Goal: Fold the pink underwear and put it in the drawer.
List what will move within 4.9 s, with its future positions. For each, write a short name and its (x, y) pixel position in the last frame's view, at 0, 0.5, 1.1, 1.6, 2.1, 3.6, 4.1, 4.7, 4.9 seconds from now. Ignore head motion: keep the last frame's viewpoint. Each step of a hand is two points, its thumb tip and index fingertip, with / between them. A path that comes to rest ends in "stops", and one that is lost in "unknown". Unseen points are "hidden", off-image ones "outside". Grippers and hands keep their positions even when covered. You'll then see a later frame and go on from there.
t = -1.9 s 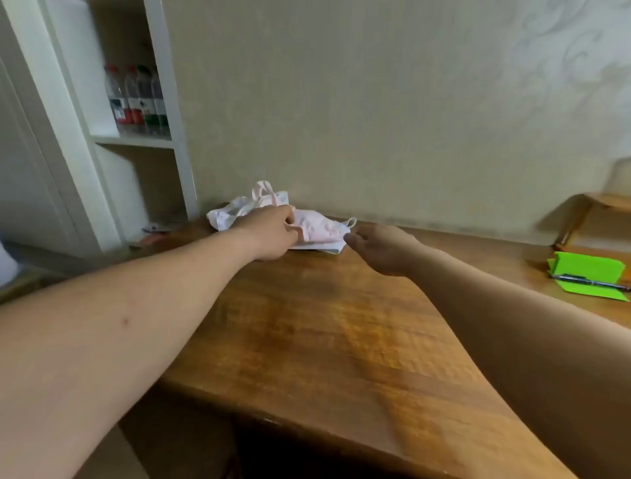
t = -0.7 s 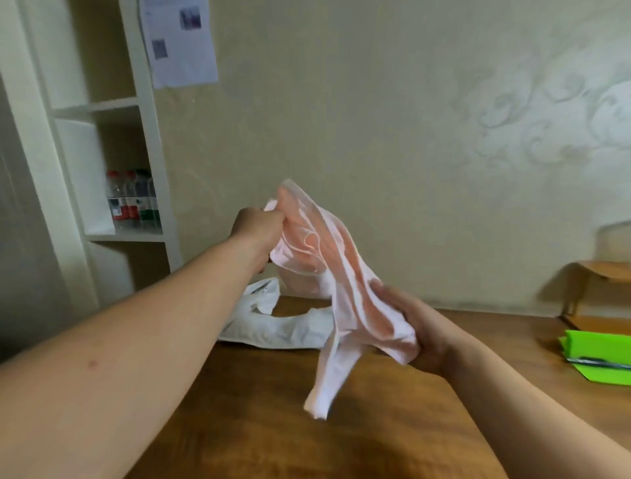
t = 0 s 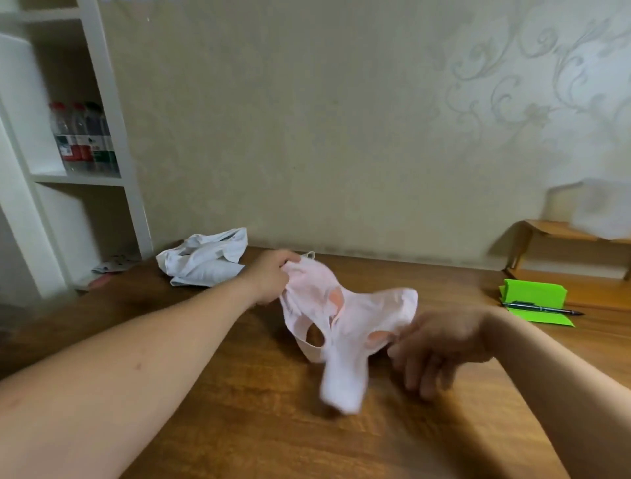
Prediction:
pink bra top: (345, 321) (362, 323) (332, 340) (325, 337) (272, 346) (297, 313) (376, 320) outside outside
left hand: (277, 276)/(294, 262) (371, 366)/(381, 356) (324, 349)/(324, 316) (324, 356)/(329, 338) (255, 254)/(285, 301) (276, 296)/(275, 299) (361, 306)/(344, 303) outside outside
right hand: (397, 355)/(401, 367) (340, 295)/(315, 268) (353, 326)/(354, 303) (384, 335)/(407, 333) (256, 286)/(263, 282) (323, 305)/(320, 314) (407, 310)/(403, 317) outside outside

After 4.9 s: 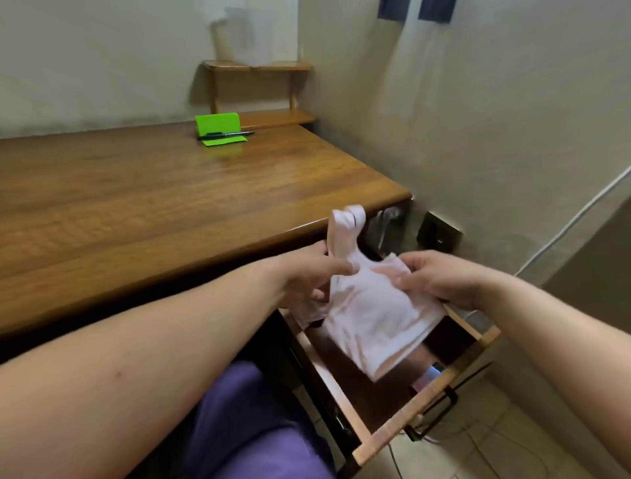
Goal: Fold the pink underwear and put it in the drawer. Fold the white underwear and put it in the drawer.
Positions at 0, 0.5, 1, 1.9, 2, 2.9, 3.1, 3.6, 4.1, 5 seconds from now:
pink bra top: (375, 308) (377, 355) (377, 350) hidden hidden hidden hidden hidden hidden hidden
left hand: (353, 274)/(357, 259) (332, 295)/(340, 278) (337, 311)/(349, 296) (16, 165)/(20, 162) outside outside outside outside outside outside
right hand: (398, 290)/(384, 284) (395, 328)/(398, 329) (398, 298)/(395, 299) (85, 175)/(88, 183) (30, 190)/(32, 192) outside outside outside outside (59, 149)/(73, 154)

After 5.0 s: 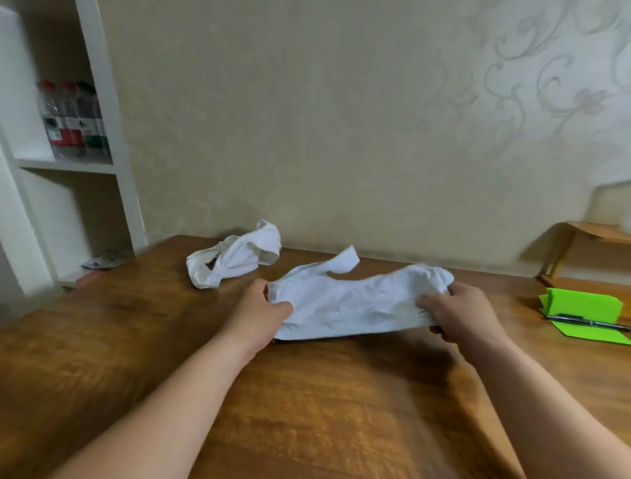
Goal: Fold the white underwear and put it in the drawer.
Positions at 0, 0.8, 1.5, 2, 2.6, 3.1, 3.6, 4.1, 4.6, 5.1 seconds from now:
white bra top: (357, 301) (383, 319) (350, 323) (319, 292) (332, 312) (335, 310) (453, 378) hidden hidden hidden
left hand: (289, 302)/(283, 291) (330, 299)/(336, 287) (301, 305)/(298, 279) (295, 281)/(306, 304) (305, 294)/(304, 282) (323, 304)/(324, 294) (420, 347)/(430, 327) unknown
right hand: (422, 304)/(428, 311) (434, 322)/(436, 324) (411, 277)/(415, 267) (307, 315)/(297, 303) (352, 283)/(353, 312) (349, 287)/(351, 288) (455, 342)/(439, 334) unknown

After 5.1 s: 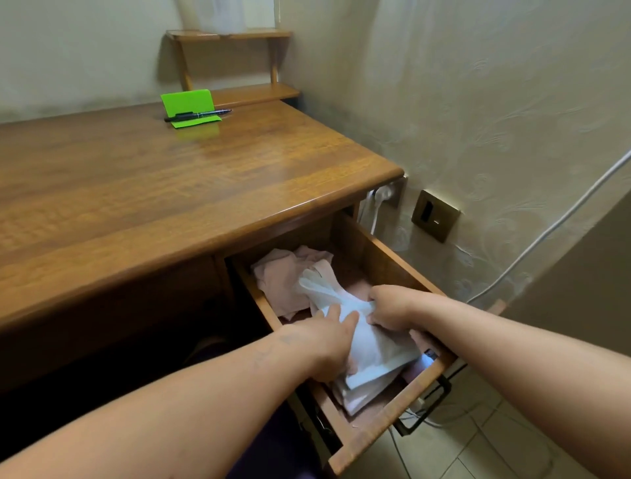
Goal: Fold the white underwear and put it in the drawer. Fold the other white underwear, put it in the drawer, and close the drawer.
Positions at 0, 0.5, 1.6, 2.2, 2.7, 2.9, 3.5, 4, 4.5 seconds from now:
white bra top: (367, 336) (354, 304) (338, 314) hidden hidden hidden hidden hidden hidden
left hand: (348, 366)/(358, 311) (347, 334)/(341, 279) (268, 224)/(275, 214) outside outside outside outside outside outside
right hand: (369, 317)/(368, 316) (358, 277)/(358, 267) (293, 187)/(292, 195) outside outside outside outside outside outside

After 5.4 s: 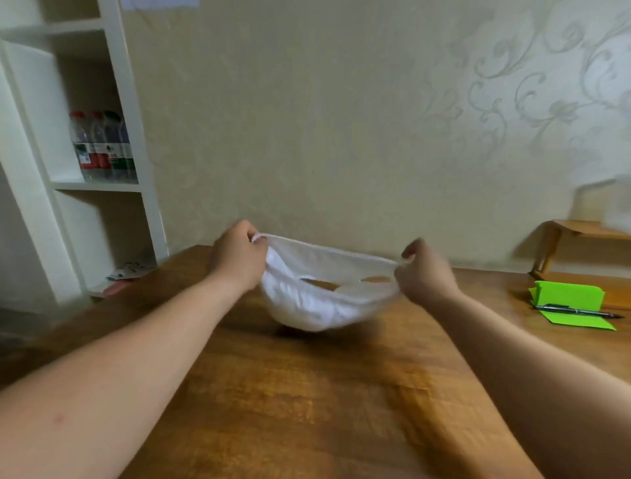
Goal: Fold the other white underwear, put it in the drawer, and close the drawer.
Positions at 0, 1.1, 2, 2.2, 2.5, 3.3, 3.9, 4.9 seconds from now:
white bra top: (325, 291) (348, 333) (297, 318) (300, 320) (294, 327) (311, 326) (508, 405) outside
left hand: (258, 240)/(258, 249) (318, 338)/(324, 315) (279, 299)/(281, 307) (276, 304)/(270, 309) (277, 318)/(252, 311) (305, 308)/(301, 306) (493, 391)/(480, 376) outside
right hand: (404, 274)/(402, 262) (390, 329)/(421, 346) (318, 306)/(318, 313) (326, 300)/(339, 319) (309, 316)/(324, 307) (315, 308)/(313, 310) (522, 388)/(514, 380) outside

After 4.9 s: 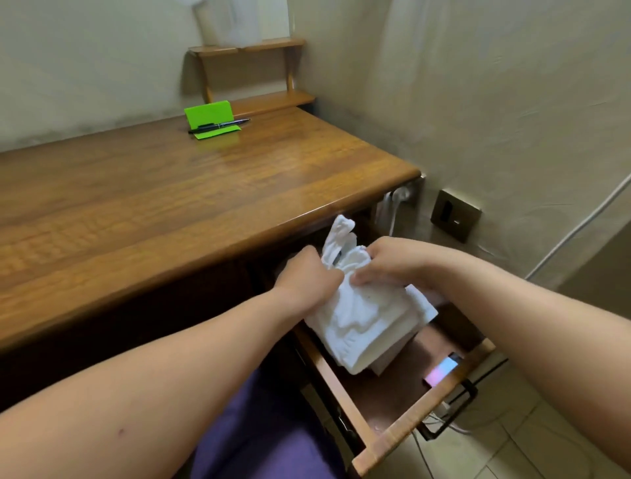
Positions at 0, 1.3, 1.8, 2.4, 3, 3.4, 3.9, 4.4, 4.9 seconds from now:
white bra top: (360, 306) (364, 308) (374, 298) (340, 261) (340, 261) (340, 261) (340, 261) hidden hidden
wooden desk drawer: (389, 360) (389, 360) (389, 360) (411, 363) (369, 315) (347, 293) (336, 278) (316, 262) (310, 255)
left hand: (335, 273)/(324, 271) (380, 319)/(354, 273) (377, 299)/(350, 259) (421, 371)/(389, 358) (363, 357)/(347, 288) (333, 306)/(320, 223) (330, 311)/(325, 286) (307, 283)/(305, 272) (294, 276)/(293, 275)
right hand: (352, 280)/(361, 284) (377, 303)/(368, 278) (376, 278)/(375, 266) (434, 312)/(429, 318) (385, 341)/(369, 256) (358, 303)/(344, 215) (359, 266)/(357, 265) (337, 260)/(327, 254) (327, 257)/(323, 253)

